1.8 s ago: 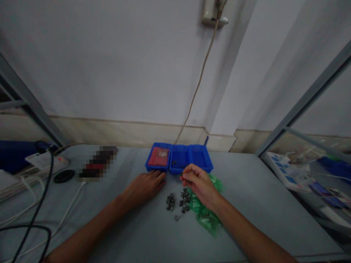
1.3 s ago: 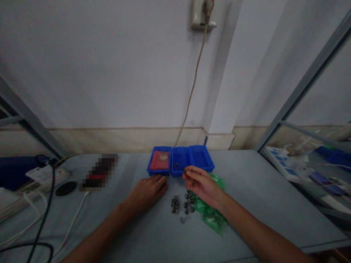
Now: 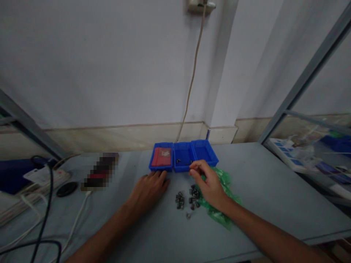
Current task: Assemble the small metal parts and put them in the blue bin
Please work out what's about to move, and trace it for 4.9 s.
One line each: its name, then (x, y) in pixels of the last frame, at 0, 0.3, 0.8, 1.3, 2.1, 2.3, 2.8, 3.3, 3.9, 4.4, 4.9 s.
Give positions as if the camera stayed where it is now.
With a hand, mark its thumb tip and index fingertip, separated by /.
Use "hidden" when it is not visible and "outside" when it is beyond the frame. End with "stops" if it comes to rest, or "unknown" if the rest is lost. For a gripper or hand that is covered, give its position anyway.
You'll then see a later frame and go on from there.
small dark metal part: (191, 169) (195, 165) (191, 171) (194, 164) (196, 164) (195, 166) (192, 170) (196, 164) stops
right hand: (192, 170)/(190, 169) (196, 163)/(193, 163) (191, 173)/(189, 172) (195, 165)/(195, 163) (198, 161)/(196, 166) (196, 164)/(196, 166) (190, 171)/(193, 169) (197, 162)/(195, 162) stops

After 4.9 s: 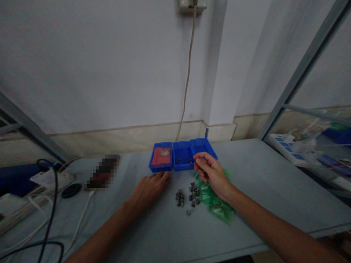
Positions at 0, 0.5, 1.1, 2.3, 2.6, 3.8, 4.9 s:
right hand: (196, 159)/(194, 159) (192, 164)/(192, 160) (190, 167)/(192, 163) (195, 161)/(192, 163) (195, 161)/(191, 163) (194, 162)/(192, 162) (193, 165)/(192, 162)

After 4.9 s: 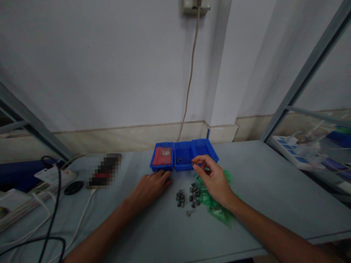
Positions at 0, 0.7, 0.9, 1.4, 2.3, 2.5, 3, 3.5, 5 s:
small dark metal part: (194, 164) (196, 164) (193, 163) (190, 170) (193, 165) (195, 163) (193, 165) stops
right hand: (194, 165)/(193, 163) (197, 164)/(193, 163) (194, 164)/(193, 162) (189, 172)/(191, 167) (195, 164)/(192, 164) (197, 163)/(194, 164) (194, 164)/(192, 165) (193, 165)/(192, 165) (193, 166)/(191, 165)

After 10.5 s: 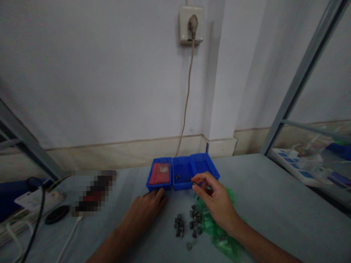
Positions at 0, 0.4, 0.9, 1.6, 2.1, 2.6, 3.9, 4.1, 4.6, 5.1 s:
right hand: (193, 185)/(192, 182) (194, 181)/(191, 180) (197, 178)/(193, 179) (194, 181)/(191, 181) (197, 180)/(194, 180) (195, 181)/(192, 182) (192, 185)/(192, 182) (193, 182)/(191, 183) (199, 178)/(194, 175) (191, 190)/(190, 186)

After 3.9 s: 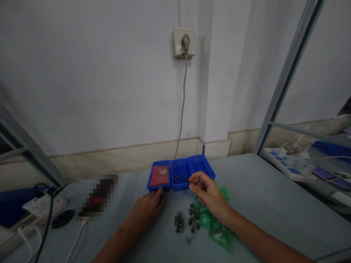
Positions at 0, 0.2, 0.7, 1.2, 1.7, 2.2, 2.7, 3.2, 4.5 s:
small dark metal part: hidden hidden hidden hidden hidden hidden hidden (179, 215) (185, 196)
left hand: (164, 198)/(163, 197) (163, 198)/(163, 199) (165, 199)/(164, 200) (167, 201)/(165, 200) (167, 202)/(166, 200) (168, 202)/(166, 200) (169, 204)/(168, 200) (169, 204)/(168, 200) (169, 203)/(168, 204)
right hand: (189, 184)/(190, 182) (191, 182)/(188, 183) (196, 178)/(191, 176) (189, 189)/(188, 186) (193, 181)/(189, 180) (188, 190)/(189, 186) (195, 180)/(192, 174) (180, 229)/(178, 216) (183, 198)/(186, 194)

